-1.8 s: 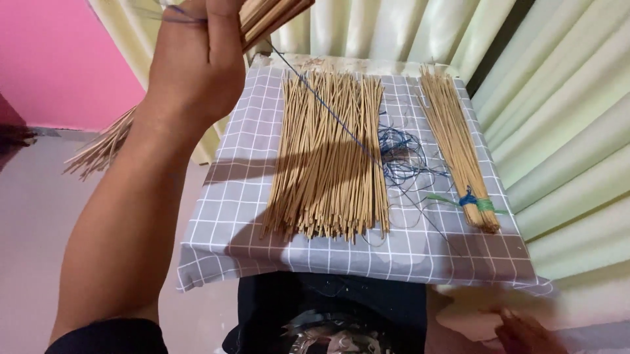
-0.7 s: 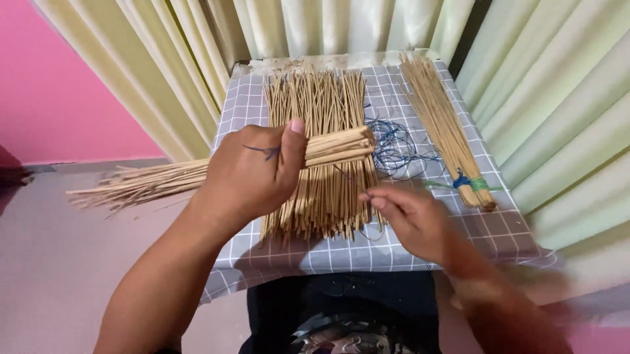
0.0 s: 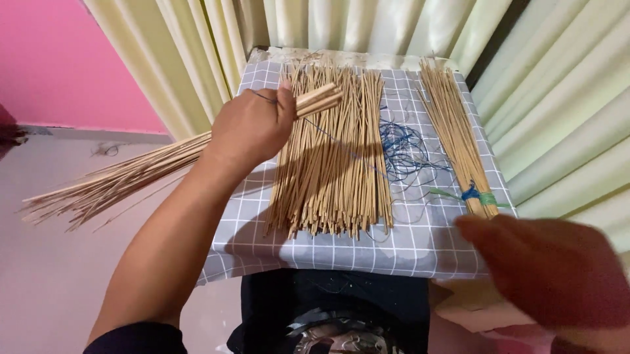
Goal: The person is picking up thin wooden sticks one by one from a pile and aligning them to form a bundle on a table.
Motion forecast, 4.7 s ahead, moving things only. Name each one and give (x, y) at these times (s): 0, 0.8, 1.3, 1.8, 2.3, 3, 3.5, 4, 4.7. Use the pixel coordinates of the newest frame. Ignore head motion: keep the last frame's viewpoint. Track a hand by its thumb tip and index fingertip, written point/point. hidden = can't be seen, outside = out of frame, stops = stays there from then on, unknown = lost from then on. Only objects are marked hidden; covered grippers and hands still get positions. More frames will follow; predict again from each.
thick bundle of wooden sticks: (187, 152) (230, 167) (218, 158) (259, 177) (226, 169) (246, 178) (243, 179) (248, 181) (231, 178)
length of blue string: (320, 130) (348, 198) (299, 173) (348, 229) (337, 214) (347, 241) (343, 234) (326, 224) (309, 195)
left hand: (288, 85)/(276, 122) (385, 231)/(345, 151) (324, 109)/(312, 153) (374, 171)/(355, 184) (361, 167)/(336, 178) (377, 191)/(353, 196) (367, 186)/(349, 192) (362, 177)/(334, 188) (333, 142)/(319, 166)
right hand: (486, 240)/(483, 238) (383, 152)/(370, 155) (362, 253)/(351, 239) (420, 126)/(418, 130) (417, 214)/(421, 215) (410, 188)/(412, 197) (390, 233)/(380, 234) (347, 263)/(347, 274) (348, 284)/(343, 280)

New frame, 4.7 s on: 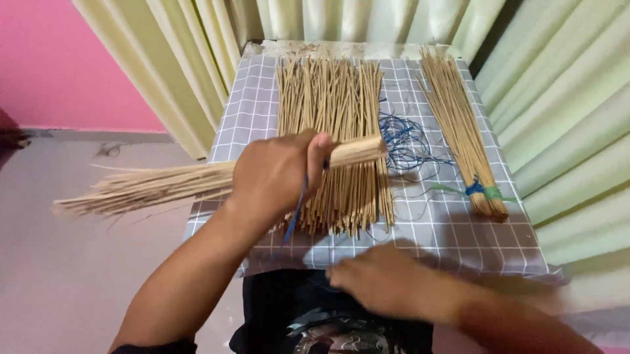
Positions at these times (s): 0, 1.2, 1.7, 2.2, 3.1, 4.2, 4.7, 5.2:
thick bundle of wooden sticks: (219, 179) (224, 198) (195, 197) (235, 211) (188, 242) (366, 134) (326, 132) (360, 135)
length of blue string: (302, 192) (321, 234) (290, 197) (325, 252) (339, 305) (393, 221) (391, 240) (421, 245)
left hand: (324, 137)/(311, 161) (339, 187)/(326, 199) (302, 147)/(294, 176) (361, 214)/(332, 212) (343, 271)/(327, 264) (390, 234)/(381, 242) (371, 233)/(370, 235) (343, 217)/(339, 205)
right hand: (347, 281)/(341, 277) (373, 142)/(362, 143) (322, 301)/(314, 288) (369, 150)/(364, 159) (354, 284)/(349, 290) (412, 227)/(402, 231) (429, 231)/(406, 222) (443, 252)/(433, 248)

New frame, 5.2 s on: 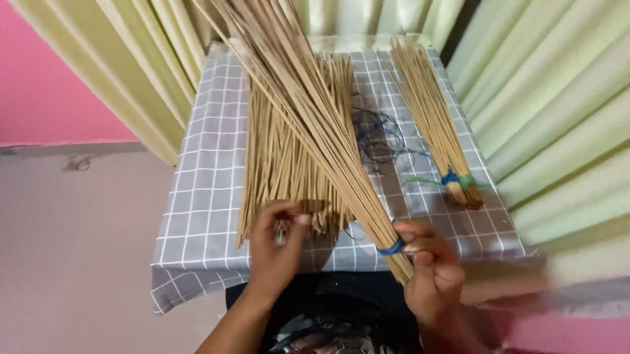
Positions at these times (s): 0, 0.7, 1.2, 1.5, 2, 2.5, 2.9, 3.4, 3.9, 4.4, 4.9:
thick bundle of wooden sticks: (323, 138) (286, 132) (297, 150) (297, 159) (296, 161) (301, 164) (302, 162) (302, 167) (298, 170) (299, 174) (306, 185)
length of blue string: (392, 247) hidden hidden hidden (341, 229) (341, 232) (341, 234) (343, 222) (350, 216) (333, 241) (343, 254)
left hand: (312, 224)/(307, 212) (359, 231)/(361, 218) (343, 242)/(356, 225) (339, 238)/(345, 226) (342, 231)/(347, 230) (339, 230)/(343, 229) (338, 230)/(335, 214) (339, 236)/(345, 229) (338, 227)/(343, 220) (348, 246)/(329, 211) (339, 239)/(337, 250)
right hand: (414, 253)/(404, 249) (365, 232)/(363, 225) (354, 239)/(352, 233) (351, 239)/(341, 233) (353, 214)/(354, 194) (347, 238)/(350, 208) (351, 217)/(348, 212) (343, 219)/(342, 216) (337, 237)/(336, 241) (347, 226)/(347, 231) (350, 243)/(345, 244)

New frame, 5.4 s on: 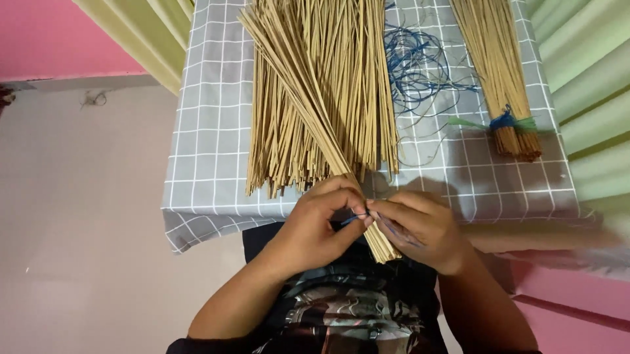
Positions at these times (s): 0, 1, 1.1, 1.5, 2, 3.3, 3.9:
thick bundle of wooden sticks: (320, 133) (323, 133) (322, 134) (323, 133) (331, 137) outside (491, 51)
length of blue string: (360, 215) (368, 212) (368, 212) (368, 212) (383, 196) (567, 96) (513, 120)
left hand: (370, 222)/(365, 220) (360, 217)/(361, 187) (364, 217)/(367, 184) (356, 212)/(363, 209) (352, 207)/(357, 209) (317, 218)/(324, 198) (288, 209)/(297, 195)
right hand: (377, 205)/(367, 199) (386, 206)/(379, 199) (385, 208)/(378, 198) (388, 199)/(383, 198) (432, 184)/(424, 189) (556, 117)/(574, 81) (521, 125)/(534, 108)

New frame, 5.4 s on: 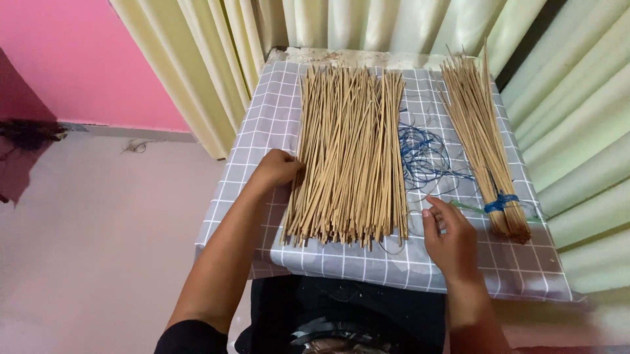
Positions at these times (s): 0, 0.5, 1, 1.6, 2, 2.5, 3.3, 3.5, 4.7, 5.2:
small bunch of thin wooden sticks: (297, 162) (297, 162) (291, 152) (291, 152) (273, 143) (238, 100) (295, 114) (303, 118) (224, 100) (251, 110)
left hand: (302, 165)/(296, 166) (304, 161)/(298, 165) (306, 154)/(295, 159) (300, 160)/(293, 161) (281, 142)/(282, 146) (252, 117)/(258, 117) (302, 157)/(288, 158) (310, 164)/(294, 162) (252, 121)/(258, 118) (268, 143)/(270, 150)

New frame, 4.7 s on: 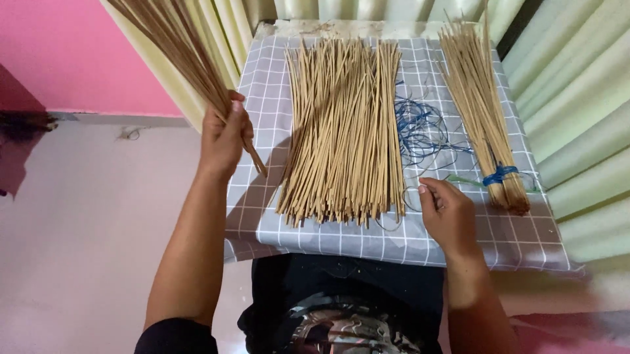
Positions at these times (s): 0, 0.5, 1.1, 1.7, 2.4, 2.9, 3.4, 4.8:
small bunch of thin wooden sticks: (207, 84) (237, 93) (308, 98) (257, 100) (291, 104) (255, 83) (260, 89) (260, 81)
left hand: (238, 104)/(244, 101) (258, 127)/(261, 134) (295, 143)/(288, 150) (263, 128)/(265, 133) (303, 143)/(295, 150) (264, 109)/(269, 122) (273, 113)/(274, 123) (264, 113)/(264, 117)

